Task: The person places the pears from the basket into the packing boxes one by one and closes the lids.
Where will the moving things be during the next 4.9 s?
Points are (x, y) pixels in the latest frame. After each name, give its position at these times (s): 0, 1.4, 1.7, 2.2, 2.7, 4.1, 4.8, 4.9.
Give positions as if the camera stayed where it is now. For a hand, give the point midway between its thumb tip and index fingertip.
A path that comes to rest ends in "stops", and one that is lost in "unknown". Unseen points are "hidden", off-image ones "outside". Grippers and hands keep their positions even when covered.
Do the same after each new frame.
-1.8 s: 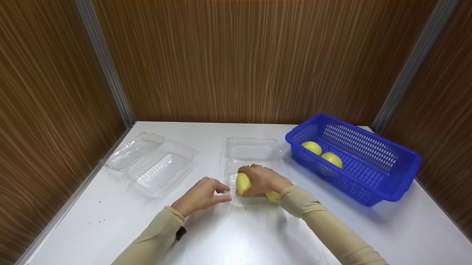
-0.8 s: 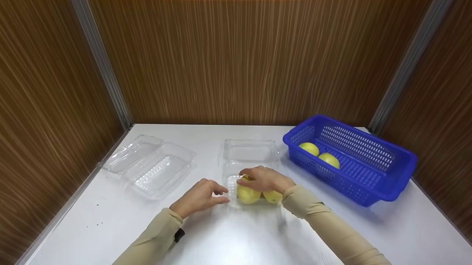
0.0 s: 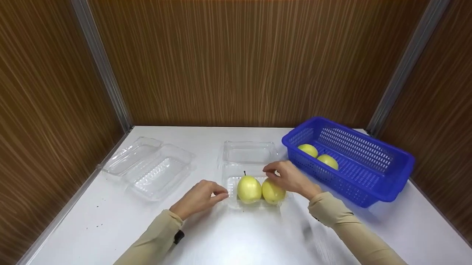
left hand: (232, 193) (231, 194) (233, 196) (232, 196) (230, 197) (221, 189) (221, 182) (222, 184)
right hand: (269, 171) (283, 165) (280, 163) (279, 161) (277, 159) (286, 158) (286, 170) (287, 172)

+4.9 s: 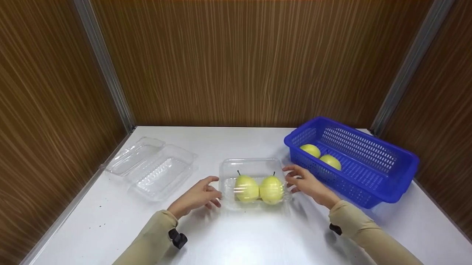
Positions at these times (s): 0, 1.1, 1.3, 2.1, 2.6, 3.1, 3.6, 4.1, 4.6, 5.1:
clear plastic clamshell box: (253, 183) (253, 184) (253, 184) (249, 172) (248, 159) (248, 148) stops
yellow pear: (271, 190) (271, 190) (271, 190) (266, 178) (264, 164) (263, 152) stops
yellow pear: (246, 188) (246, 188) (246, 189) (243, 177) (242, 163) (242, 152) stops
left hand: (224, 184) (226, 185) (226, 185) (223, 175) (223, 161) (226, 150) (226, 147) (224, 153) (200, 168) (182, 171)
right hand: (288, 173) (289, 185) (289, 185) (284, 174) (280, 162) (280, 151) (280, 149) (278, 160) (278, 164) (281, 169)

